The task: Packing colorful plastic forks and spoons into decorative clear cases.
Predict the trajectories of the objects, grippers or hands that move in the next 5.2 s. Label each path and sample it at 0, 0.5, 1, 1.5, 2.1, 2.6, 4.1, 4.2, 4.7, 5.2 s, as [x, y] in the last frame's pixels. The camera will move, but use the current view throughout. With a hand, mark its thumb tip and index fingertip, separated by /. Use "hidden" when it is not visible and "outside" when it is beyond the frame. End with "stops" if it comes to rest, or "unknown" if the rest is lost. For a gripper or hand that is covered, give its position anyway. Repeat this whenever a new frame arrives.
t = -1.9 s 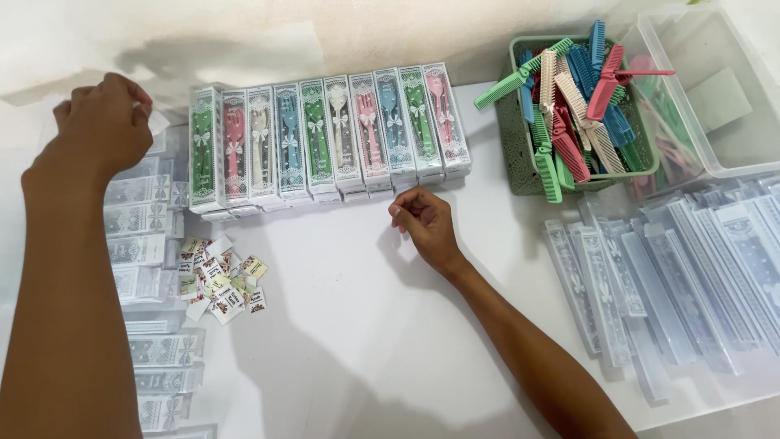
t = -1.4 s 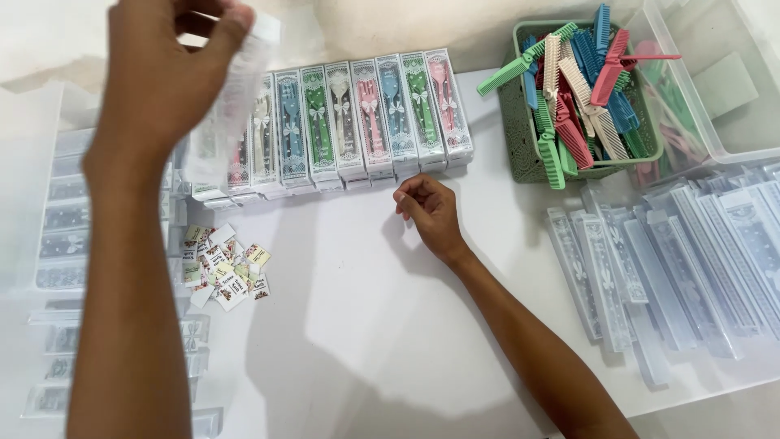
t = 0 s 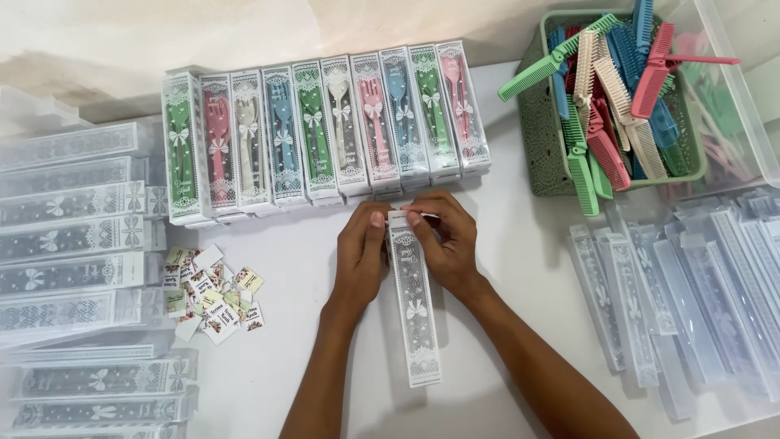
left hand: [380, 214]/[397, 220] [380, 231]/[388, 223] [379, 225]/[387, 202] [388, 221]/[391, 212] [376, 217]/[382, 213] stops
right hand: [412, 217]/[407, 209] [408, 220]/[402, 215] [406, 218]/[401, 208] [405, 216]/[406, 205] [451, 202]/[442, 197] unknown

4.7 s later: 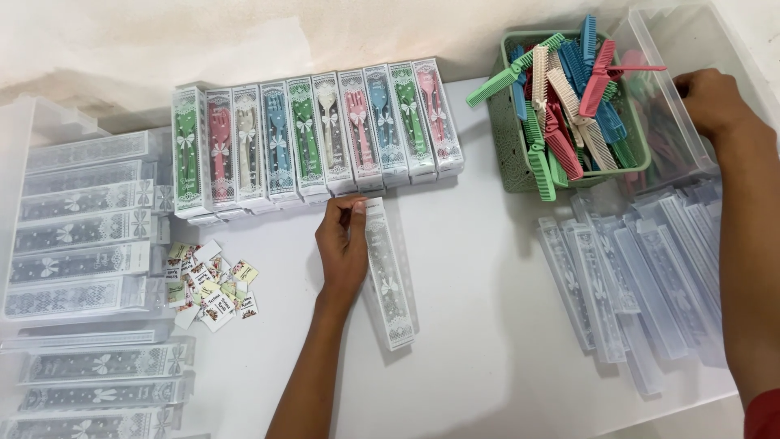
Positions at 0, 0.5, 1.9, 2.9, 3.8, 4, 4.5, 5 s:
clear decorative case with bow print: [388, 274] [388, 275] [386, 272] [383, 271] [364, 273] stops
cream plastic fork: hidden hidden hidden hidden [407, 236] [412, 233] [425, 257] [425, 257]
pair of cream chopsticks: hidden hidden [699, 54] hidden [421, 211] [414, 208] [449, 192] [445, 183]
left hand: [361, 205]/[367, 206] [360, 206]/[366, 208] [357, 203]/[364, 204] [348, 201]/[356, 203] [332, 203]/[338, 207] stops
right hand: [652, 101]/[670, 96] [647, 107]/[667, 102] [684, 57]/[696, 65] unknown

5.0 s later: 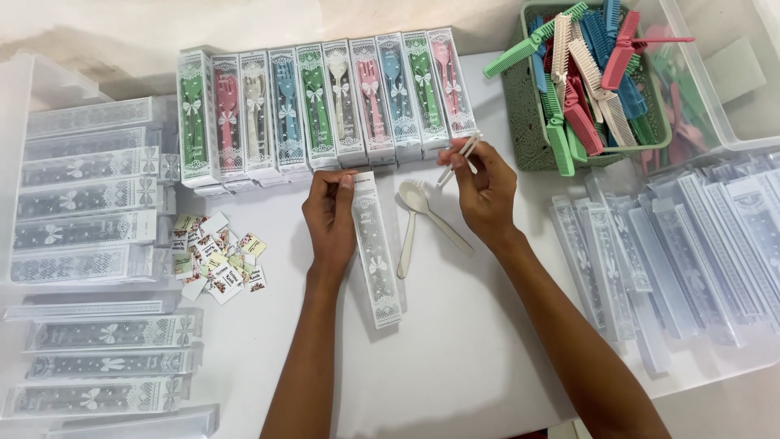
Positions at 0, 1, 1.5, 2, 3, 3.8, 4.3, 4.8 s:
clear decorative case with bow print: [375, 251] [391, 266] [389, 263] [388, 262] [387, 251] stops
cream plastic spoon: [409, 228] [409, 228] [409, 228] [409, 228] [409, 228] [413, 199] [426, 206] [421, 216]
cream plastic fork: [442, 222] [442, 222] [442, 222] [442, 222] [406, 225] [409, 241] [425, 204] [428, 218]
pair of cream chopsticks: [458, 161] [406, 124] [381, 212] [380, 213] [388, 260] stops
left hand: [347, 178]/[353, 182] [372, 189]/[371, 200] [370, 187]/[366, 197] [371, 185]/[367, 195] [357, 175]/[357, 188] stops
right hand: [456, 158]/[453, 142] [401, 124]/[402, 99] [376, 174]/[374, 142] [387, 155]/[378, 135] [405, 207]/[408, 198] [400, 234]/[411, 227] [423, 216]/[437, 206] [411, 192]/[423, 188]

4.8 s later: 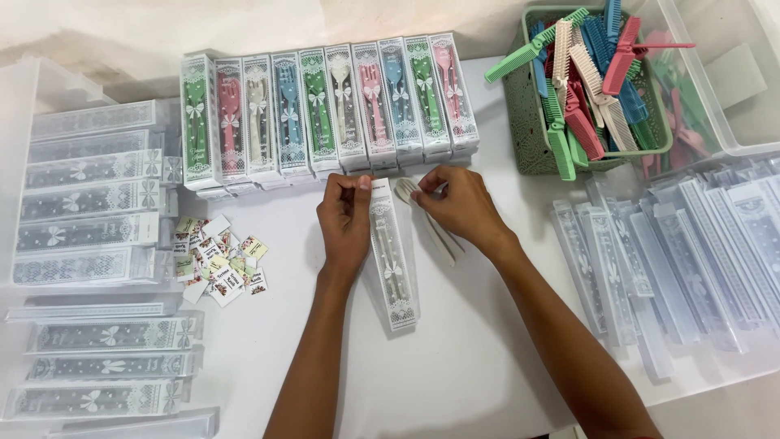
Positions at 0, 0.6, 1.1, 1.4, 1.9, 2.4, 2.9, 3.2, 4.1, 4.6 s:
clear decorative case with bow print: [392, 256] [391, 268] [396, 269] [397, 265] [398, 262] [396, 259] [400, 258] [411, 253] [412, 248] [413, 238]
cream plastic spoon: [427, 217] [420, 142] [402, 132] [387, 177] [393, 251] [392, 248] [400, 243] [411, 235] [412, 229] [413, 220]
cream plastic fork: [434, 219] [419, 142] [402, 133] [387, 176] [392, 251] [392, 247] [400, 243] [410, 236] [411, 231] [413, 221]
left hand: [366, 180]/[366, 191] [377, 186]/[380, 196] [381, 190]/[379, 201] [377, 188]/[373, 199] [372, 182]/[375, 191] [372, 181]/[375, 189] [373, 182]/[376, 190] [378, 185]/[385, 191] [393, 187]/[387, 179] [387, 182]/[379, 169]
right hand: [416, 193]/[428, 189] [427, 135]/[428, 118] [411, 116]/[414, 96] [384, 160]/[380, 124] [389, 159]/[376, 175] [407, 174]/[396, 171] [393, 210]/[394, 192] [394, 208]/[395, 190] [402, 198]/[398, 186] [417, 189]/[412, 180]

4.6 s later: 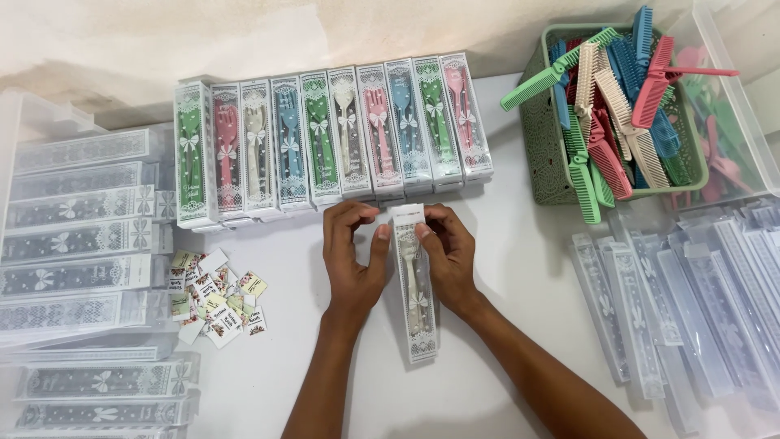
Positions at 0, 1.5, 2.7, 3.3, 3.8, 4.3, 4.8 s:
clear decorative case with bow print: [414, 285] [414, 295] [418, 286] [447, 251] [405, 270] [232, 147] [227, 147]
cream plastic spoon: [413, 280] [412, 290] [418, 274] [450, 244] [411, 258] [230, 140] [226, 139]
cream plastic fork: [413, 280] [412, 290] [418, 274] [450, 244] [411, 258] [230, 140] [226, 139]
left hand: [386, 227]/[376, 213] [390, 230]/[390, 232] [403, 240]/[401, 222] [438, 353]/[448, 282] [375, 358]/[390, 294] [254, 219]/[233, 178] [243, 222]/[222, 179]
right hand: [419, 229]/[414, 218] [411, 234]/[404, 231] [428, 214]/[427, 210] [488, 189]/[475, 201] [481, 198]/[461, 196] [458, 194]/[444, 208] [448, 196]/[436, 212]

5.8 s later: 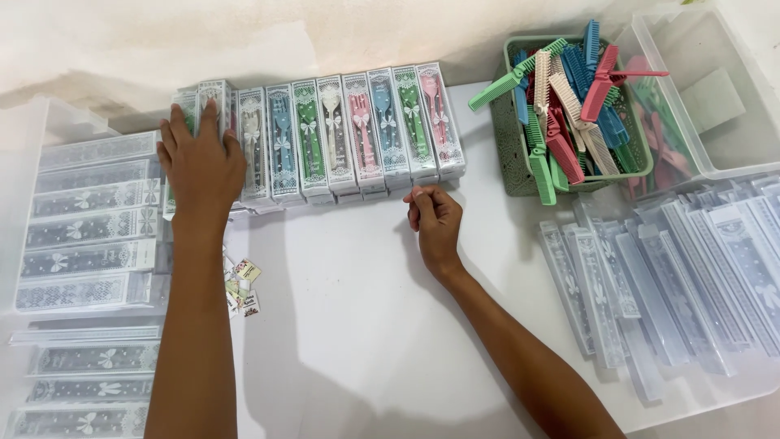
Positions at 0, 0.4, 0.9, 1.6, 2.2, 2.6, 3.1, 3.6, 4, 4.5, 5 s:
clear decorative case with bow print: [216, 128] [219, 132] [225, 142] stops
clear decorative case with bow print: [99, 150] [99, 150] [99, 150] [120, 146] [286, 208] [377, 268] [378, 258] [392, 250] [397, 253] [402, 264] [406, 264]
left hand: [229, 135]/[213, 104] [240, 133]/[216, 103] [191, 120]/[180, 113] [126, 126]/[118, 120] [279, 85]/[279, 95] [373, 202]/[380, 201] [373, 206]/[376, 203] [368, 200]/[382, 194] [372, 208]/[372, 203] [373, 207]/[373, 204] [366, 209]/[372, 207]
right hand: [418, 189]/[409, 204] [415, 189]/[406, 204] [415, 190]/[406, 205] [415, 191]/[405, 204] [416, 192]/[407, 207] [419, 199]/[400, 204] [401, 208]/[399, 203] [405, 202]/[403, 201] [404, 201]/[403, 203] stops

